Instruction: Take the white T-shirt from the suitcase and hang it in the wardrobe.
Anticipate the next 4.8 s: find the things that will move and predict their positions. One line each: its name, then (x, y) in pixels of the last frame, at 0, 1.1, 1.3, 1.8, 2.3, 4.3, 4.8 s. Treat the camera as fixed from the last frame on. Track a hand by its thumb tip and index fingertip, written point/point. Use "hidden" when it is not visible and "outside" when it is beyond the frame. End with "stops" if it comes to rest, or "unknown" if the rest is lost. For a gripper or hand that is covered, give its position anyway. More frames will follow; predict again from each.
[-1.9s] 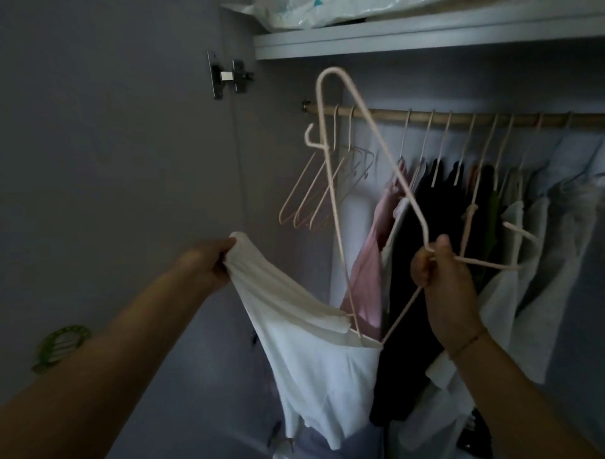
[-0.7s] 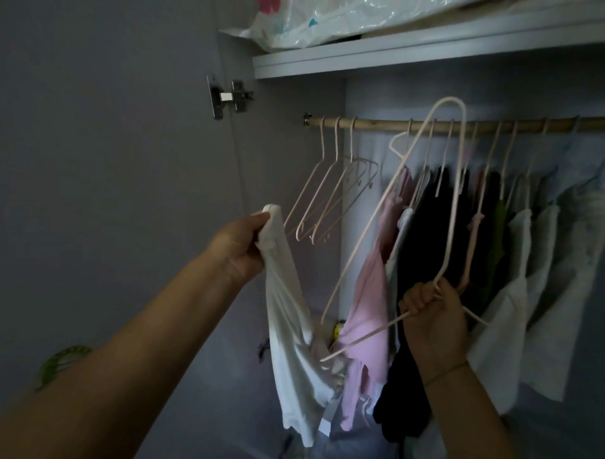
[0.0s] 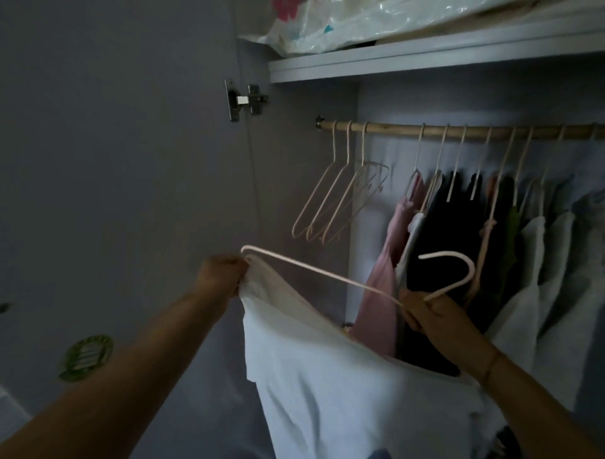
white T-shirt: (345, 397) (361, 399) (352, 388) (379, 398) (377, 391) (412, 394) (378, 285)
pale pink hanger: (378, 312) (350, 286) (335, 276) (387, 292) (355, 263) (412, 265) (401, 181)
left hand: (245, 264)/(252, 268) (289, 277)/(284, 289) (267, 270)/(269, 282) (300, 279)/(312, 289) (279, 261)/(288, 270) (442, 291)/(451, 299) (387, 192)/(393, 199)
right hand: (394, 286)/(416, 321) (370, 255)/(363, 273) (447, 286)/(430, 291) (454, 285)/(446, 309) (448, 270)/(450, 277) unknown

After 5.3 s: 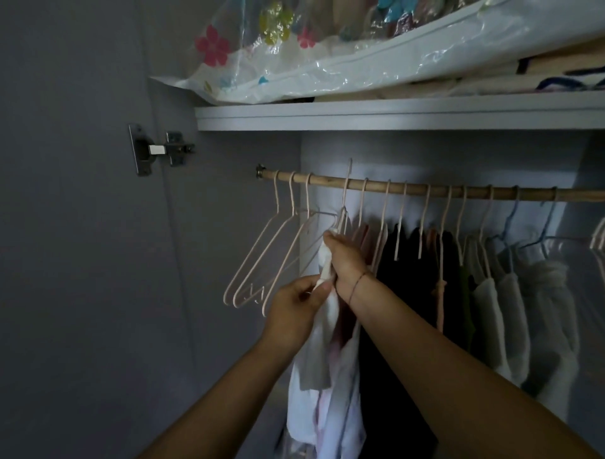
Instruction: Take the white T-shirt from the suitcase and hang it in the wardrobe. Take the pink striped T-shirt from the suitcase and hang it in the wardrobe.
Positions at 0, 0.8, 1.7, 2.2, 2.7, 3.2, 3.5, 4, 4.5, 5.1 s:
white T-shirt: (316, 345) (320, 355) (295, 388) stops
pale pink hanger: (340, 222) (334, 235) (340, 231) stops
left hand: (326, 282)/(335, 280) (302, 316)/(306, 311) outside unknown
right hand: (322, 231)/(315, 234) (329, 257)/(327, 268) outside unknown

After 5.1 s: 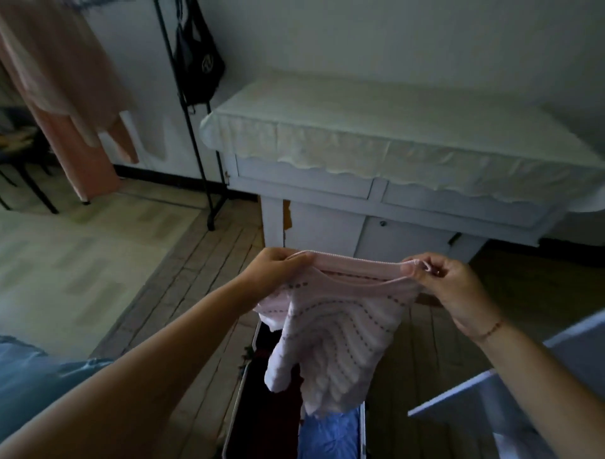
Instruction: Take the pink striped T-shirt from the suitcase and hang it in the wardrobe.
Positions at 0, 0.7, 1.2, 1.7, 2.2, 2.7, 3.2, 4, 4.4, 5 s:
pink striped T-shirt: (336, 331) outside outside outside outside outside outside outside outside outside
left hand: (315, 252)/(314, 271) outside outside unknown
right hand: (404, 267)/(399, 268) outside unknown

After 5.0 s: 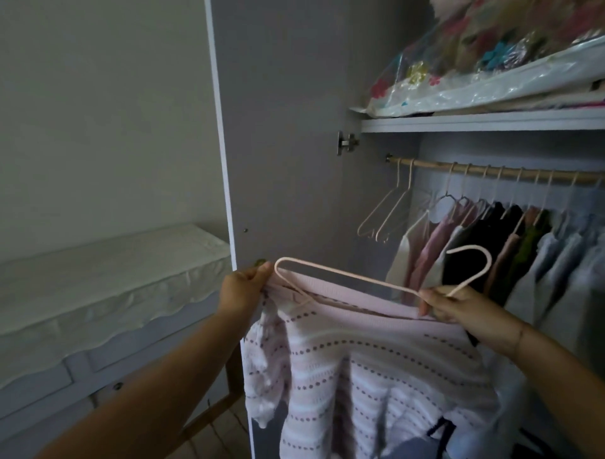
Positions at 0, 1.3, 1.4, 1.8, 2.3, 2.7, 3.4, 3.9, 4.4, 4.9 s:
pink striped T-shirt: (359, 379) (360, 380) (352, 376) (348, 377) (349, 378) (344, 377) (377, 355) (375, 318) (386, 274) (399, 241)
pale pink hanger: (392, 298) (373, 291) (360, 285) (347, 295) (345, 291) (346, 288) (364, 263) (384, 238) (404, 210) (421, 184)
left hand: (268, 262)/(271, 281) (299, 286)/(301, 300) (291, 282)/(292, 298) (307, 287)/(311, 300) (306, 283)/(313, 293) (294, 285)/(296, 293) (385, 271)/(391, 285) (391, 250)/(395, 252) (405, 212)/(409, 215) (429, 184)/(429, 185)
right hand: (420, 288)/(421, 314) (405, 289)/(394, 281) (422, 296)/(412, 295) (424, 307)/(416, 305) (388, 290)/(391, 301) (391, 285)/(387, 292) (388, 282)/(371, 282) (378, 277)/(379, 274) (389, 227)/(387, 233) (411, 191)/(406, 194)

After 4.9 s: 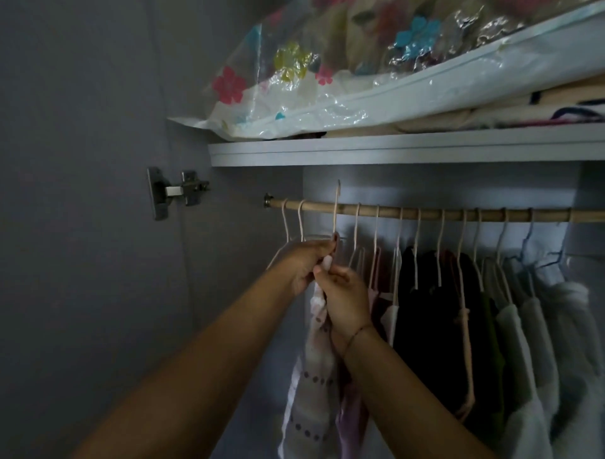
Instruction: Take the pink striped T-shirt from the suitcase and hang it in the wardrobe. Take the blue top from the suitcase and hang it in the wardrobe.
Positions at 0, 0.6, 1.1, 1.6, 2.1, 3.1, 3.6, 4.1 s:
pink striped T-shirt: (314, 374) (323, 395) (288, 381) stops
pale pink hanger: (331, 256) (334, 267) (337, 261) stops
left hand: (336, 244)/(337, 247) (322, 273)/(325, 275) outside unknown
right hand: (314, 265)/(307, 271) (317, 288)/(317, 291) outside unknown

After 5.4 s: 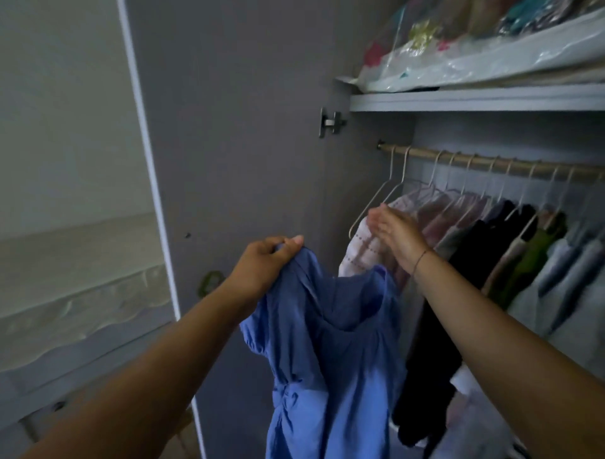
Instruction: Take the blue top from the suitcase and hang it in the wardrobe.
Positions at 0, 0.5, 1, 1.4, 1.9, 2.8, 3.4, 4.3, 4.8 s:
blue top: (326, 360) (324, 304) (328, 290) (319, 301) (305, 329) (320, 382) (327, 373) (364, 377) (388, 373)
pale pink hanger: (392, 197) (389, 207) (383, 207) (382, 205) (377, 237) (380, 216) (357, 291) (393, 307) (425, 312)
left hand: (302, 235)/(302, 258) (324, 214)/(322, 231) (323, 210)/(320, 226) (316, 220)/(313, 237) (308, 236)/(307, 253) (337, 277)/(336, 288) (292, 261)/(294, 271) (303, 261)/(314, 275) (308, 256)/(309, 270)
right hand: (378, 208)/(367, 213) (393, 175)/(392, 189) (378, 189)/(379, 191) (376, 187)/(378, 183) (368, 234)/(365, 222) (431, 212)/(413, 223) (395, 271)/(390, 290) (415, 286)/(427, 306) (425, 296)/(437, 313)

